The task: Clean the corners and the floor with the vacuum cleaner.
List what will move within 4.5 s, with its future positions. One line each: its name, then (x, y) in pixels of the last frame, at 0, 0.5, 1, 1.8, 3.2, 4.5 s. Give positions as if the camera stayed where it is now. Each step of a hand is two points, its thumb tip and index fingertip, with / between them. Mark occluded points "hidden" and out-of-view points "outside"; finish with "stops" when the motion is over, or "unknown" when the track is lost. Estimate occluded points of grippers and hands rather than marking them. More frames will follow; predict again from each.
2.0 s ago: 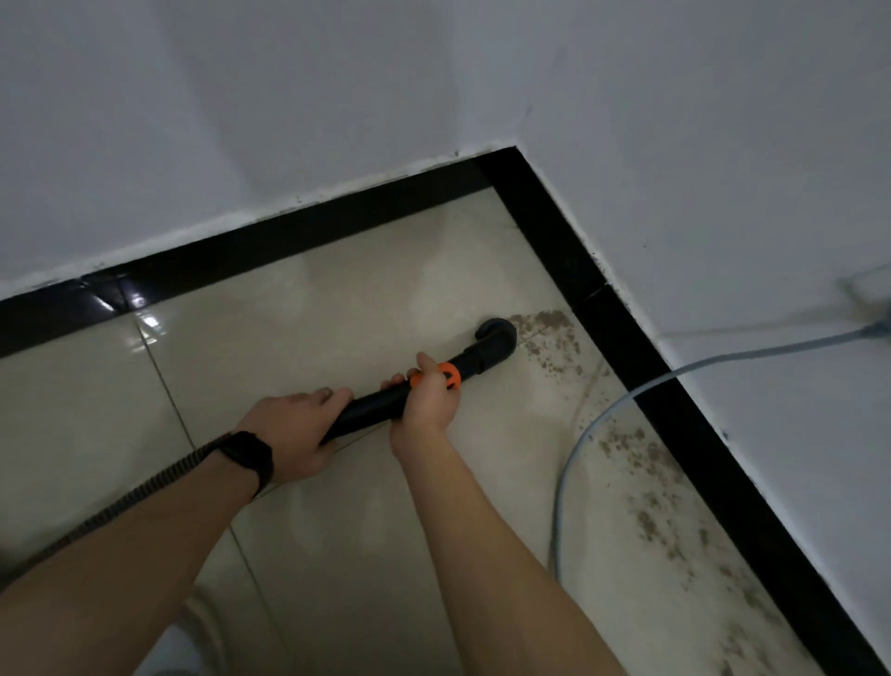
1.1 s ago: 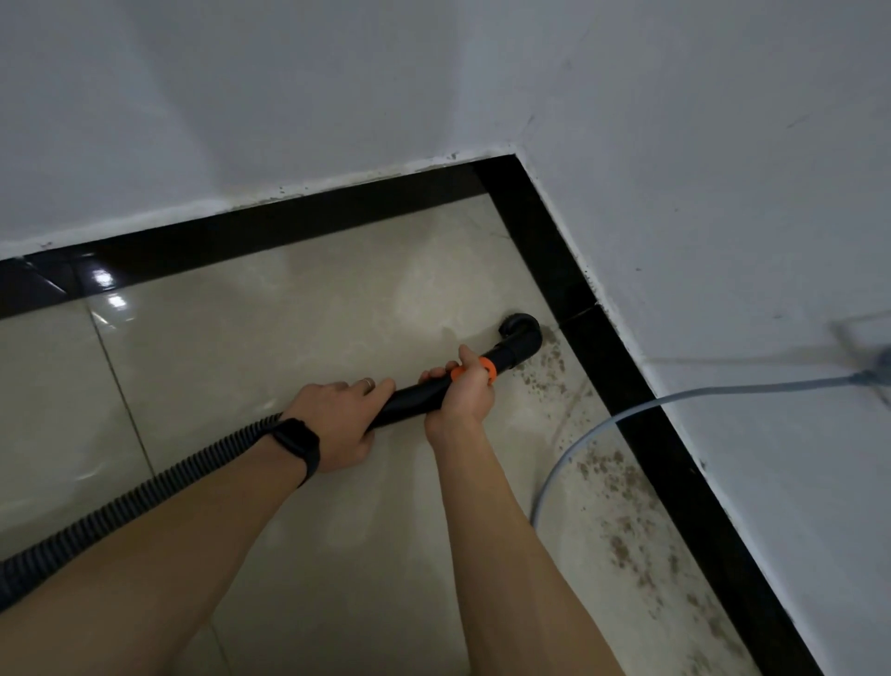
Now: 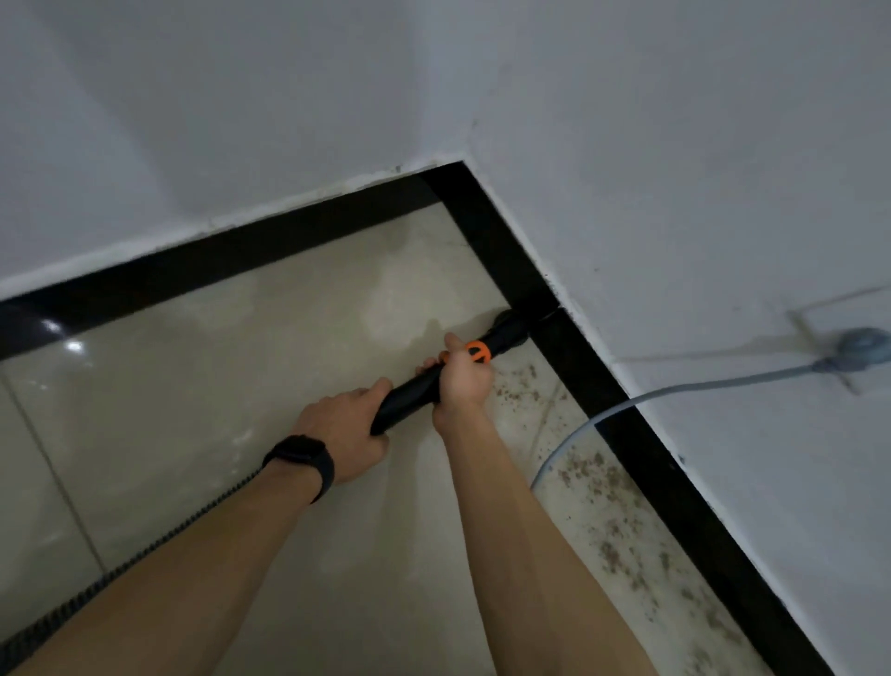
black vacuum wand with brush nozzle and hose: (457, 364) (402, 393) (369, 434) (445, 429) (454, 391) (467, 462)
left hand: (384, 431)/(383, 406) (293, 468)/(294, 446) (248, 516)/(251, 484) (349, 495)/(354, 461) (360, 468)/(361, 445) (367, 512)/(379, 476)
right hand: (441, 343)/(451, 351) (386, 364)/(396, 380) (354, 406)/(367, 422) (430, 413)/(435, 415) (429, 373)/(440, 382) (453, 442)/(458, 445)

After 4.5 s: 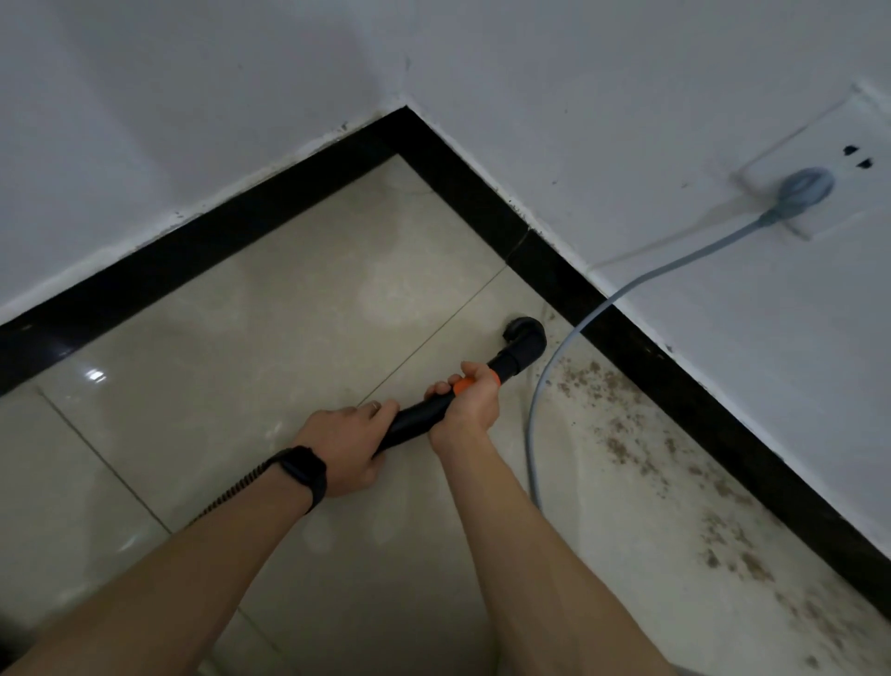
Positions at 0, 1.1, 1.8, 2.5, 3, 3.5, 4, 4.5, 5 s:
black vacuum wand with brush nozzle and hose: (465, 386) (485, 347) (441, 379) (471, 420) (495, 403) (521, 389) (492, 355) (467, 376) (463, 450)
left hand: (385, 447)/(389, 415) (419, 405)/(419, 379) (352, 453)/(349, 428) (375, 477)/(380, 447) (407, 455)/(414, 426) (437, 438)/(447, 406) (421, 415)/(421, 389) (378, 443)/(378, 419) (358, 505)/(363, 474)
right hand: (448, 371)/(454, 373) (473, 335)/(479, 335) (419, 365)/(426, 371) (450, 407)/(458, 411) (479, 390)/(486, 394) (509, 371)/(515, 379) (479, 339)/(486, 343) (444, 363)/(448, 367) (438, 434)/(447, 439)

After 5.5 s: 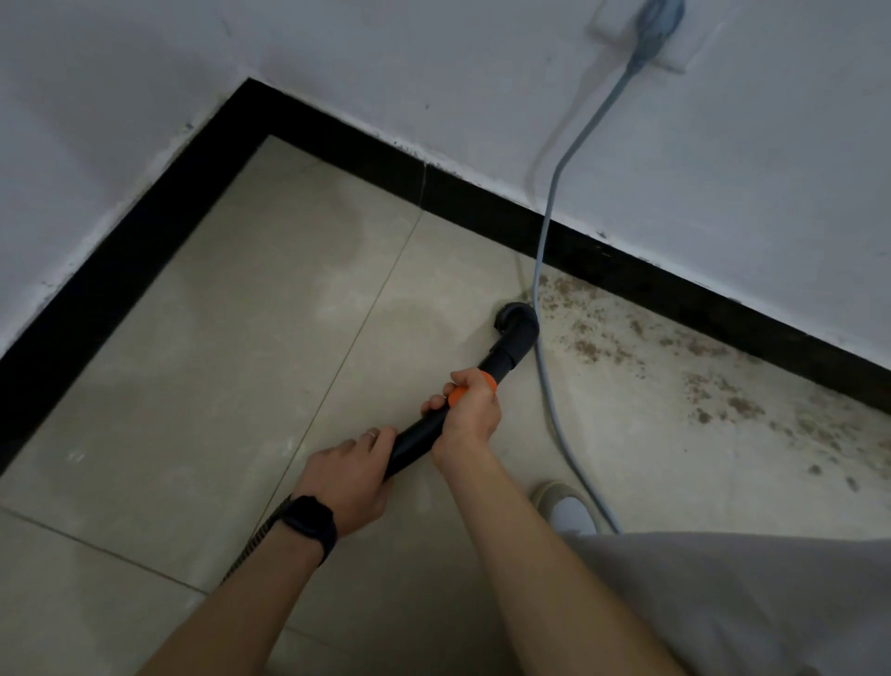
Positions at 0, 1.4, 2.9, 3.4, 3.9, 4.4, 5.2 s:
black vacuum wand with brush nozzle and hose: (468, 392) (481, 320) (501, 396) (511, 368) (518, 352) (508, 332) (461, 313)
left hand: (393, 471)/(390, 440) (423, 399)/(416, 376) (419, 465)/(419, 434) (436, 439)/(433, 406) (444, 419)/(442, 390) (442, 403)/(439, 375) (403, 387)/(396, 361)
right hand: (442, 382)/(452, 385) (463, 312)/(471, 314) (481, 384)/(489, 387) (491, 356)/(501, 359) (500, 338)/(508, 342) (491, 320)/(497, 322) (444, 306)/(449, 305)

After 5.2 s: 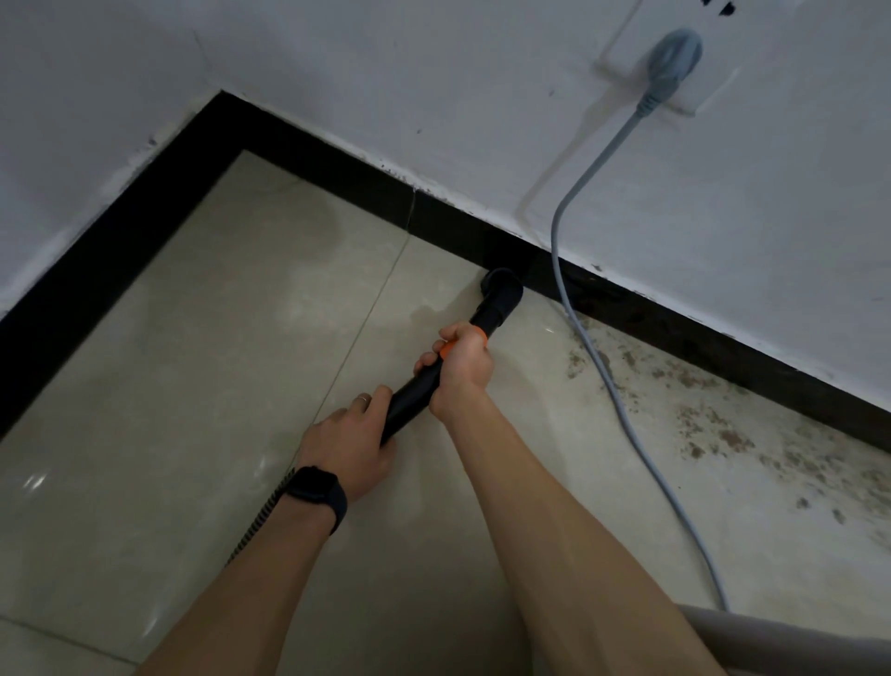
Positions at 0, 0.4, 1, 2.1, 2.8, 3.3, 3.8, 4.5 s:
black vacuum wand with brush nozzle and hose: (452, 350) (412, 334) (307, 298) hidden hidden hidden hidden hidden
left hand: (390, 430)/(383, 401) (358, 423)/(346, 399) (297, 414)/(277, 395) unknown
right hand: (434, 342)/(440, 342) (394, 329)/(396, 327) (279, 304)/(282, 300) unknown

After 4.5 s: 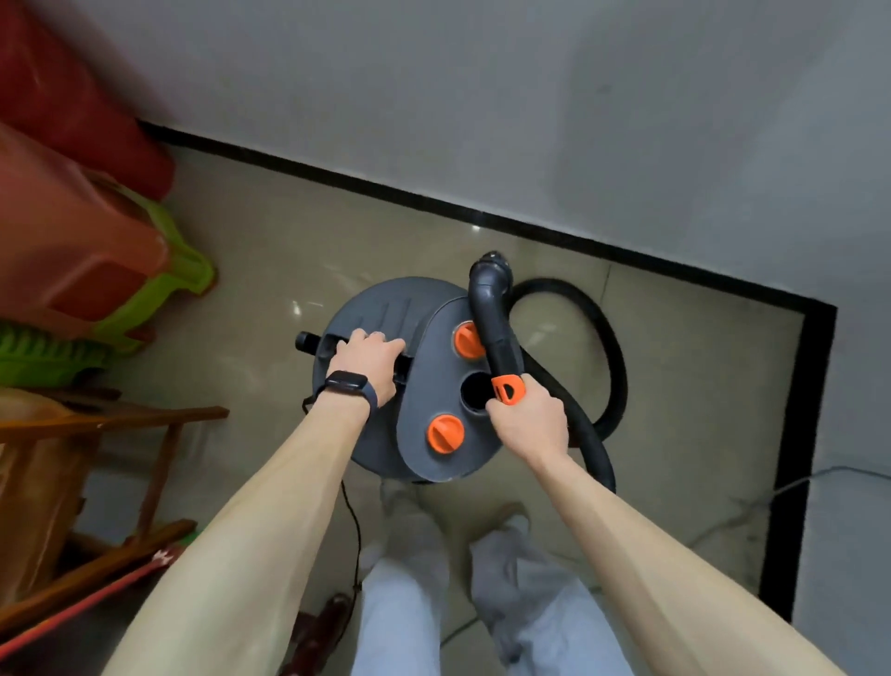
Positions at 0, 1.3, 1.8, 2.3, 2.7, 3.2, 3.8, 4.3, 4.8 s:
black vacuum wand with brush nozzle and hose: (508, 389) (480, 636) (486, 675) outside outside outside (698, 647) (700, 599) (701, 606)
gray vacuum canister with orange knobs: (411, 379) (378, 487) (380, 499) (452, 456) stops
gray power cord: (759, 502) (759, 502) (759, 502) (759, 502) (759, 502) (759, 502) (759, 502) (718, 497) (715, 487)
left hand: (380, 376)/(390, 355) (353, 580)/(365, 556) (356, 601)/(367, 574) outside outside outside outside/(639, 649) (686, 555)/(696, 546) (663, 533)/(672, 522)
right hand: (496, 405)/(508, 404) (464, 642)/(478, 653) outside outside outside outside (695, 636)/(705, 640) (700, 588)/(701, 586) (695, 593)/(699, 597)

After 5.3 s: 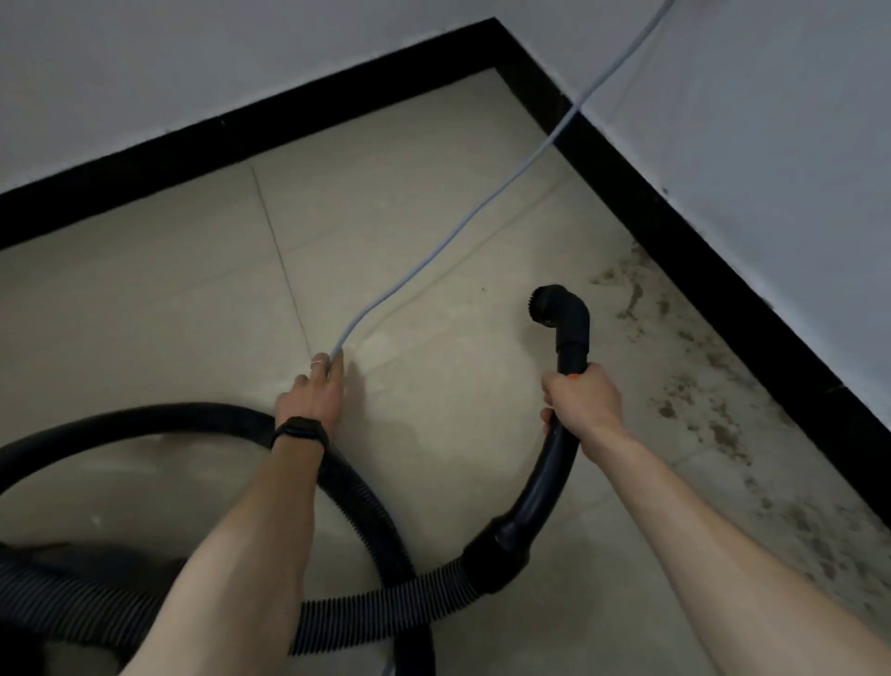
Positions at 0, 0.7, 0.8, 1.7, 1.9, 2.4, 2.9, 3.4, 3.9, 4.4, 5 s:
black vacuum wand with brush nozzle and hose: (569, 397) (534, 372) (527, 360) (546, 444) (570, 475) (634, 441) (593, 396) (603, 344) (602, 319) (614, 301) (583, 282)
gray power cord: (445, 244) (470, 263) (468, 258) (483, 254) stops
left hand: (325, 385)/(336, 350) (378, 385)/(387, 359) (376, 385)/(383, 357) (425, 404)/(415, 395) (504, 427)/(495, 425) (624, 570)/(601, 552) (564, 466)/(556, 459) (558, 402)/(550, 389) (568, 383)/(564, 372) (588, 369)/(581, 359) (583, 355)/(578, 342)
right hand: (550, 383)/(555, 380) (516, 350)/(527, 343) (509, 334)/(522, 325) (530, 426)/(539, 411) (560, 455)/(571, 441) (617, 402)/(610, 406) (569, 369)/(574, 388) (579, 330)/(584, 342) (583, 305)/(587, 318) (593, 289)/(595, 304) (563, 278)/(579, 281)

